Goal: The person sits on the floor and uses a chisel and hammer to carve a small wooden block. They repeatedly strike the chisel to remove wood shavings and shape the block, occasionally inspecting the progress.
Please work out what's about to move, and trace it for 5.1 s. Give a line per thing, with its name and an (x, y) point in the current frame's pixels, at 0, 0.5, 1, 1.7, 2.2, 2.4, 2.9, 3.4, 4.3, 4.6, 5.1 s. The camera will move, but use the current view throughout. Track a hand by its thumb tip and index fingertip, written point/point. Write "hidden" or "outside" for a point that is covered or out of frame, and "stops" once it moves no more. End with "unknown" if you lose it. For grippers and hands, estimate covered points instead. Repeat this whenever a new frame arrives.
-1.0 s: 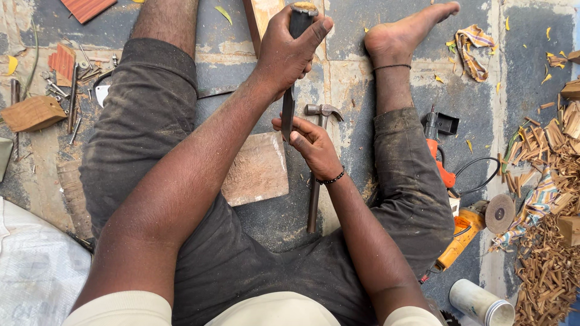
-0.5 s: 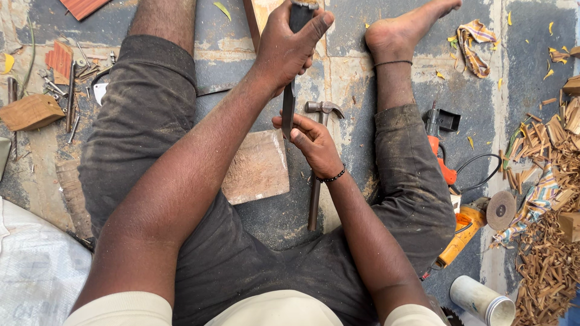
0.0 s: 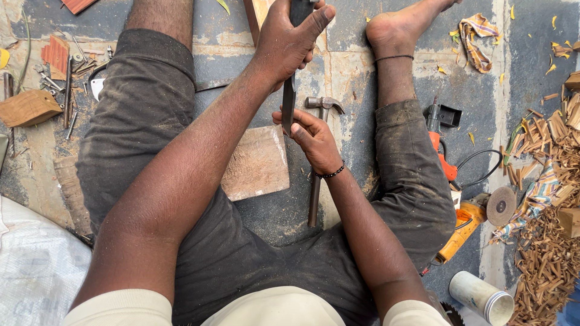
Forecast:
black-handled chisel: (294, 62) (293, 62) (289, 68) (290, 70) (292, 72) (291, 73) (296, 78) (294, 74) (248, 73) (271, 62) (275, 66)
left hand: (330, 15)/(317, 15) (330, 18)/(316, 19) (327, 28)/(315, 27) (332, 34)/(321, 30) (334, 35)/(322, 30) (333, 37)/(322, 30) (342, 46)/(324, 42) (332, 43)/(316, 32) (256, 40)/(244, 48) (281, 36)/(268, 43) (298, 56)/(283, 62)
right hand: (291, 125)/(280, 110) (292, 126)/(280, 113) (282, 130)/(271, 117) (278, 130)/(268, 115) (281, 133)/(271, 117) (279, 133)/(270, 117) (279, 136)/(270, 119) (282, 138)/(277, 116) (336, 134)/(327, 123) (341, 130)/(334, 118) (299, 156)/(299, 138)

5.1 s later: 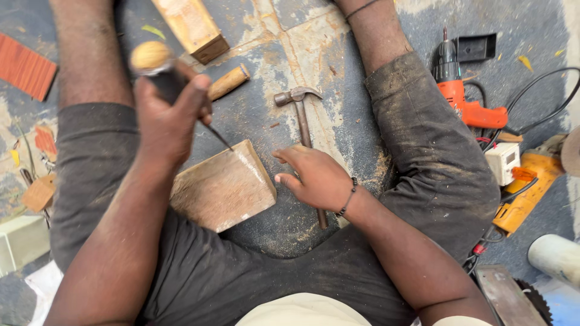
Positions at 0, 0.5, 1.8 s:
black-handled chisel: (184, 101) (204, 120) (209, 122)
claw hammer: (308, 149) (308, 149) (305, 134)
left hand: (205, 78)/(196, 90) (232, 99)/(222, 105) (228, 131)/(201, 81)
right hand: (280, 177)/(278, 152) (293, 168)/(310, 154) (292, 156)/(295, 156)

